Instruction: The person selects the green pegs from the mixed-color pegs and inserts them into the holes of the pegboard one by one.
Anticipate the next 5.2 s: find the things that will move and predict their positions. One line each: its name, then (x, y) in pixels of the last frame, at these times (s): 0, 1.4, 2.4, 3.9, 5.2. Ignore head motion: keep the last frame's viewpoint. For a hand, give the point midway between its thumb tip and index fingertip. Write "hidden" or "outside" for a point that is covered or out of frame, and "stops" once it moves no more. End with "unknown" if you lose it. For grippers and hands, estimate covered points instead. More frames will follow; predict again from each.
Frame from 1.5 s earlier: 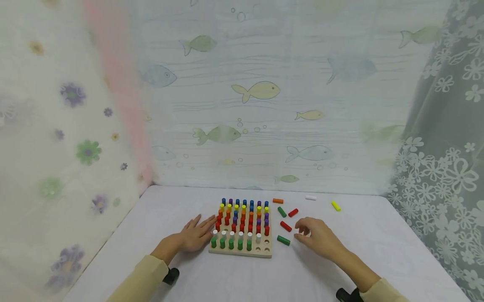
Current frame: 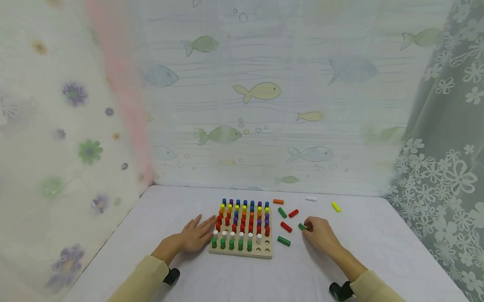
green peg: (302, 227) (305, 226) (293, 233) (267, 241) (261, 244)
right hand: (301, 229) (302, 228) (289, 235) (262, 242) (254, 247)

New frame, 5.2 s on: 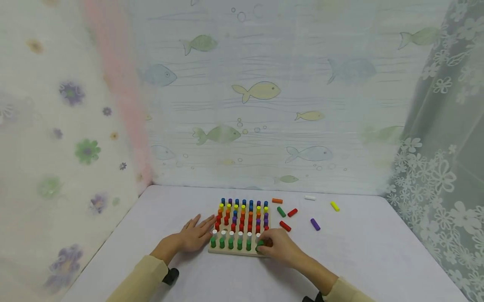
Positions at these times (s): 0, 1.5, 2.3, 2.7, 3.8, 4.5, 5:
right hand: (254, 247) (274, 237) (284, 210) (281, 209) (279, 210) (281, 212) (282, 219)

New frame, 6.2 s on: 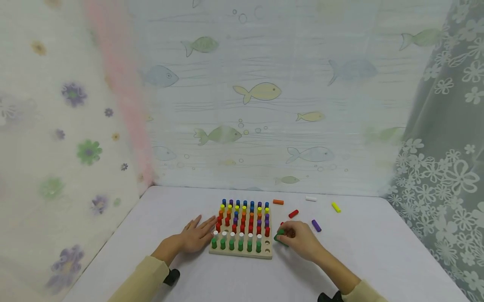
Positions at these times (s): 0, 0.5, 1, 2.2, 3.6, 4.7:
green peg: (279, 234) (272, 237) (270, 238) (268, 242) stops
green peg: (284, 242) hidden hidden hidden (288, 248) (294, 246)
right hand: (275, 236) (268, 239) (265, 241) (268, 242) (286, 249) (293, 248)

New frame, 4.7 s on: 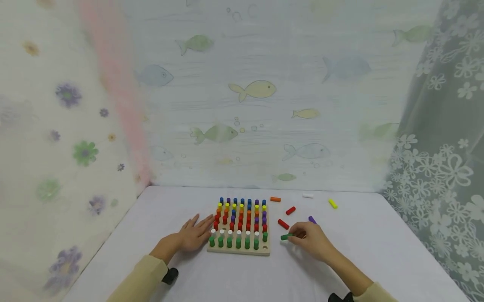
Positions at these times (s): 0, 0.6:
green peg: (287, 237) (268, 234)
right hand: (285, 238) (267, 234)

